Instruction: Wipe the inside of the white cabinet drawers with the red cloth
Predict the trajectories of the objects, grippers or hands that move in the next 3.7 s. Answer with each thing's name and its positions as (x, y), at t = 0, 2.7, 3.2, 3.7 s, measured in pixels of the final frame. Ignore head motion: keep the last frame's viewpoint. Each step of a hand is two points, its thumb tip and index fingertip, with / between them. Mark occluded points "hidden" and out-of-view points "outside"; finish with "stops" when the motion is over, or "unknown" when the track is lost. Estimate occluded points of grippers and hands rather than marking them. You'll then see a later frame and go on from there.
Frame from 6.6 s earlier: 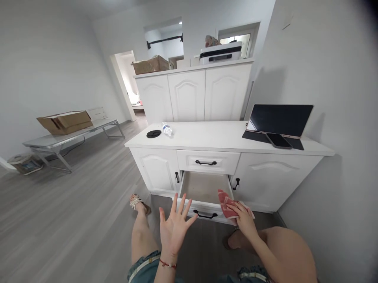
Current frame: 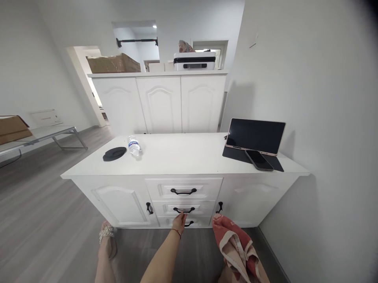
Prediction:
white drawer with black handle: (184, 209) (179, 280) stops
white drawer with black handle: (184, 189) (184, 189) (184, 201) (184, 213)
left hand: (184, 211)/(182, 210) (182, 192)/(180, 193) (181, 210)/(178, 212) (183, 224)/(178, 227)

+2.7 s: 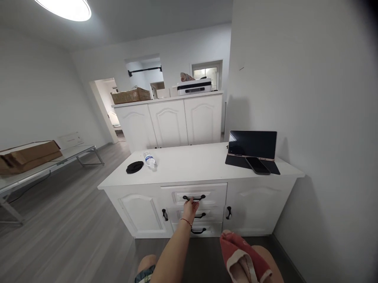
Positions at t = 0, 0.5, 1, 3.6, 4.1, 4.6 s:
white drawer with black handle: (194, 196) (195, 206) (196, 215) (197, 222) stops
left hand: (193, 198)/(191, 199) (193, 213)/(191, 215) (196, 224)/(192, 227) (196, 246)/(193, 252) stops

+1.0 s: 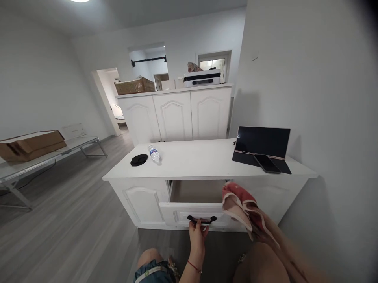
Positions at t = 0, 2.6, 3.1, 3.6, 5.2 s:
white drawer with black handle: (201, 209) (203, 217) stops
left hand: (201, 218)/(197, 220) (202, 240)/(198, 244) stops

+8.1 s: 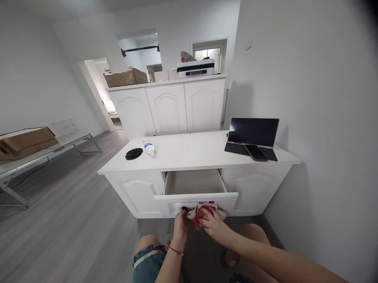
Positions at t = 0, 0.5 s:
red cloth: (204, 213) (229, 207)
right hand: (202, 229)/(200, 227) (229, 216)/(226, 214)

